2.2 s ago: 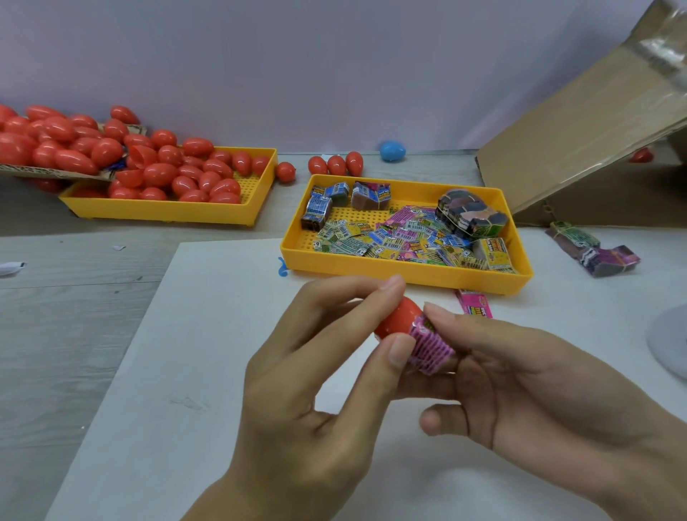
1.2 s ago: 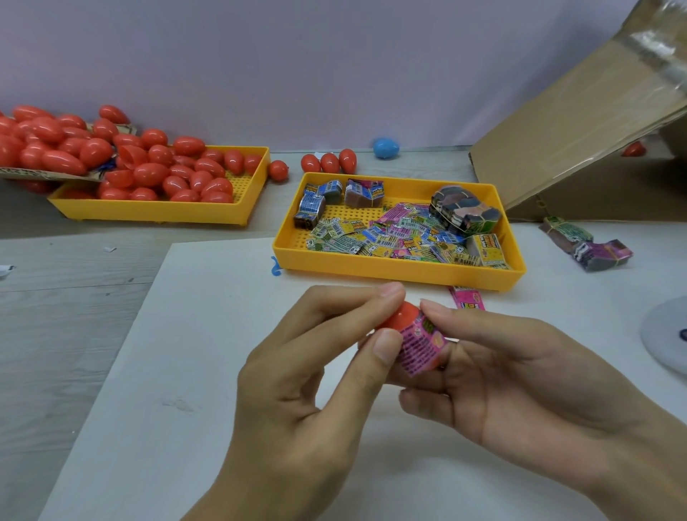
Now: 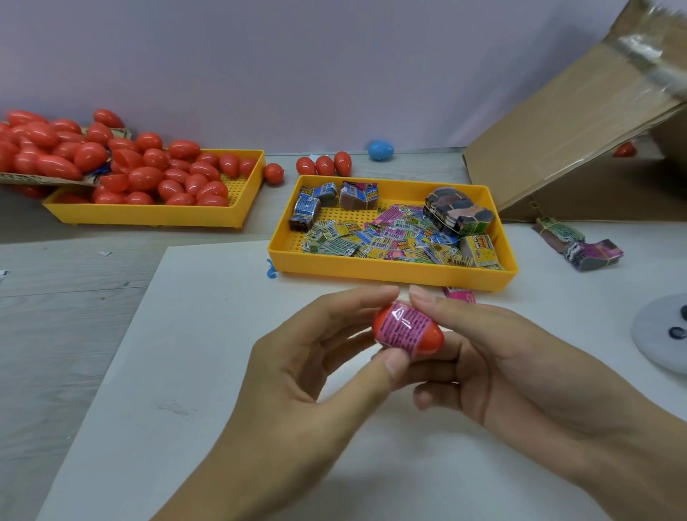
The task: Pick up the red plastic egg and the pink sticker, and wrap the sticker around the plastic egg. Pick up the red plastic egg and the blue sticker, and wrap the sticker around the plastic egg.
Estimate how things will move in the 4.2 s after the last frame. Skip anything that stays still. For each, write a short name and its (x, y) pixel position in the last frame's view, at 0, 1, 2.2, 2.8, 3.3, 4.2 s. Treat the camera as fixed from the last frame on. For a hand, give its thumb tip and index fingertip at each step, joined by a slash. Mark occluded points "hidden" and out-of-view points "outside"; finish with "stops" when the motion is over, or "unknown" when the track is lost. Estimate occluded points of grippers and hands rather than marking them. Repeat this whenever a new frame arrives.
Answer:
red plastic egg: (408, 330) (371, 311) (408, 319) (556, 137) outside hidden
pink sticker sleeve: (405, 329) (374, 307) (408, 319) (560, 133) outside hidden
left hand: (399, 358)/(399, 288) (380, 337)/(384, 326) (387, 327)/(399, 284) (271, 277)/(305, 253) (329, 303)/(342, 287) (173, 179)/(184, 158)
right hand: (406, 286)/(374, 320) (403, 320)/(385, 312) (416, 362)/(394, 298) (557, 161)/(571, 97) outside (364, 301)/(352, 301)

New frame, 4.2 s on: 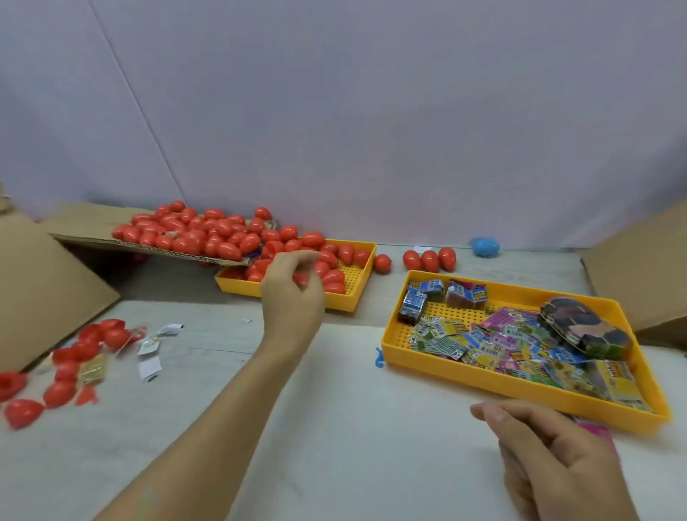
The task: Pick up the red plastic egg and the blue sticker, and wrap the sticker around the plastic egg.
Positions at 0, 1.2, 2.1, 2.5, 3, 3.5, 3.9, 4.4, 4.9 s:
red plastic egg: (333, 277) (500, 404) (491, 385) (492, 387) (484, 389) (477, 378) (463, 370) (466, 373) (467, 375)
left hand: (311, 272)/(322, 256) (518, 437)/(510, 377) (492, 399)/(486, 374) (478, 387)/(480, 365) (488, 418)/(478, 366) (492, 396)/(473, 356) (470, 383)/(458, 351) (471, 384)/(461, 355) (471, 386)/(462, 357)
right hand: (478, 415)/(467, 415) (520, 391)/(507, 407) (515, 396)/(504, 374) (500, 413)/(492, 364) (500, 396)/(487, 375) (504, 395)/(499, 364) (515, 399)/(524, 372) (520, 393)/(541, 368) (525, 399)/(533, 382)

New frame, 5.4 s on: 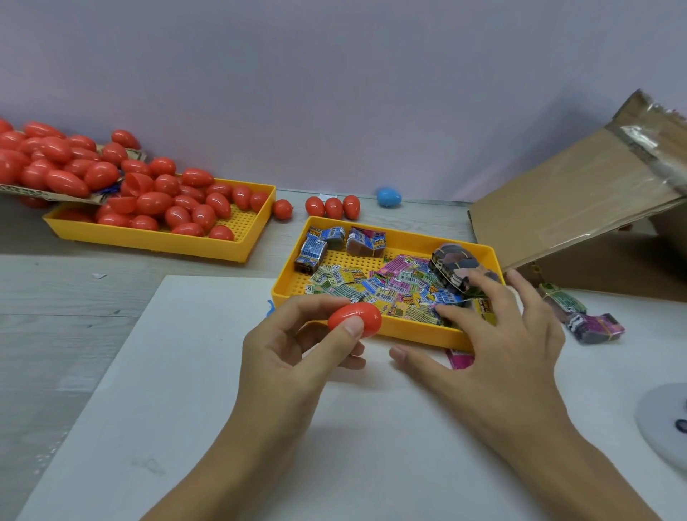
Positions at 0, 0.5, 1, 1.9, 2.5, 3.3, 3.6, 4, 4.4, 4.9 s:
red plastic egg: (354, 319) (354, 318) (353, 319) (354, 319) (352, 323) (359, 357) (352, 369) (347, 372) (351, 369) (356, 371)
blue sticker sleeve: hidden hidden hidden (479, 302) (458, 329) (411, 368) (411, 368) (409, 358) (409, 368) (418, 374)
left hand: (356, 328)/(355, 301) (356, 328)/(355, 301) (354, 329)/(354, 304) (355, 328)/(356, 304) (361, 332)/(354, 301) (403, 372)/(418, 343) (399, 373)/(413, 362) (404, 375)/(396, 373) (398, 360)/(416, 359) (413, 380)/(403, 381)
right hand: (395, 351)/(430, 315) (433, 336)/(441, 332) (424, 343)/(424, 325) (478, 294)/(467, 265) (428, 343)/(456, 268) (413, 380)/(393, 299) (402, 392)/(391, 300) (412, 367)/(435, 352) (412, 373)/(437, 368) (418, 382)/(442, 362)

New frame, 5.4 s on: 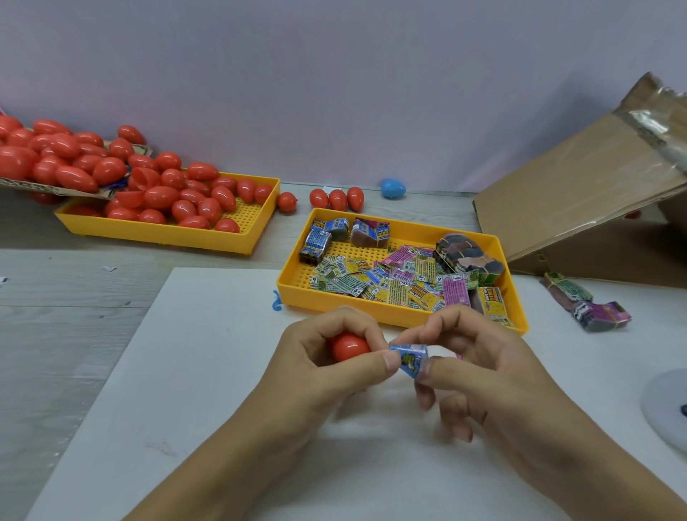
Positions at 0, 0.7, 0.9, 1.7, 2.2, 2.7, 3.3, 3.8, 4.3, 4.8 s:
red plastic egg: (350, 348) (350, 342) (367, 341) (365, 332) (376, 340) (377, 346) (374, 339) (370, 334) (372, 332) (379, 329)
blue sticker sleeve: (410, 359) (409, 335) (419, 332) (421, 333) (411, 336) (395, 347) (396, 341) (395, 332) (397, 334) (408, 341)
left hand: (404, 371)/(388, 368) (395, 354)/(386, 357) (372, 345)/(402, 306) (376, 345)/(389, 277) (374, 319)/(393, 320) (377, 312)/(394, 324) (381, 331)/(385, 301) (394, 327)/(382, 296) (375, 325)/(381, 306) (381, 327)/(388, 302)
right hand: (414, 374)/(418, 353) (412, 353)/(407, 341) (417, 345)/(408, 344) (427, 350)/(417, 339) (410, 352)/(403, 347) (398, 364)/(395, 360) (402, 362)/(393, 361) (434, 333)/(413, 326) (432, 335)/(407, 345) (432, 326)/(396, 321)

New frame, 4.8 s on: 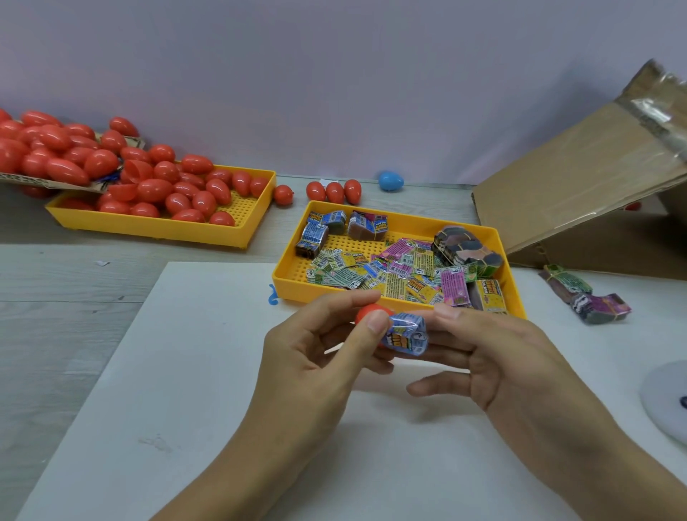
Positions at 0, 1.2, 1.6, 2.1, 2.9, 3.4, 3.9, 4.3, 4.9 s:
red plastic egg: (376, 322) (387, 318) (392, 321) (380, 315) (385, 325) (382, 321) (387, 330) (383, 322) (388, 312)
blue sticker sleeve: (405, 334) (409, 338) (417, 342) (412, 336) (416, 352) (410, 348) (410, 340) (411, 338) (418, 328)
left hand: (377, 320)/(385, 295) (385, 322)/(394, 284) (384, 325)/(395, 283) (380, 322)/(384, 275) (392, 337)/(389, 289) (392, 322)/(393, 285) (366, 315)/(394, 293) (408, 337)/(393, 278) (406, 331)/(386, 278)
right hand: (429, 318)/(393, 314) (426, 333)/(377, 342) (423, 322)/(369, 333) (414, 327)/(389, 323) (421, 344)/(415, 324) (417, 338)/(420, 313) (425, 336)/(416, 333) (425, 338)/(417, 342) (441, 311)/(405, 325)

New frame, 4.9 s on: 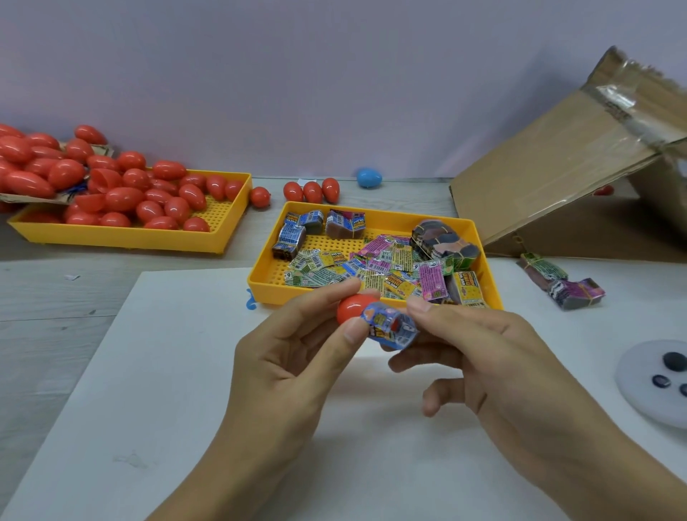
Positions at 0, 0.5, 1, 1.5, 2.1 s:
red plastic egg: (359, 312) (382, 332) (382, 332) (376, 332) (375, 332)
blue sticker sleeve: (390, 325) (409, 339) (404, 350) (396, 348) (394, 347)
left hand: (377, 330)/(356, 276) (384, 341)/(386, 290) (382, 347)/(390, 278) (385, 355)/(379, 282) (383, 354)/(385, 302)
right hand: (411, 308)/(379, 323) (400, 315)/(362, 332) (405, 318)/(360, 325) (393, 317)/(358, 330) (376, 332)/(363, 332)

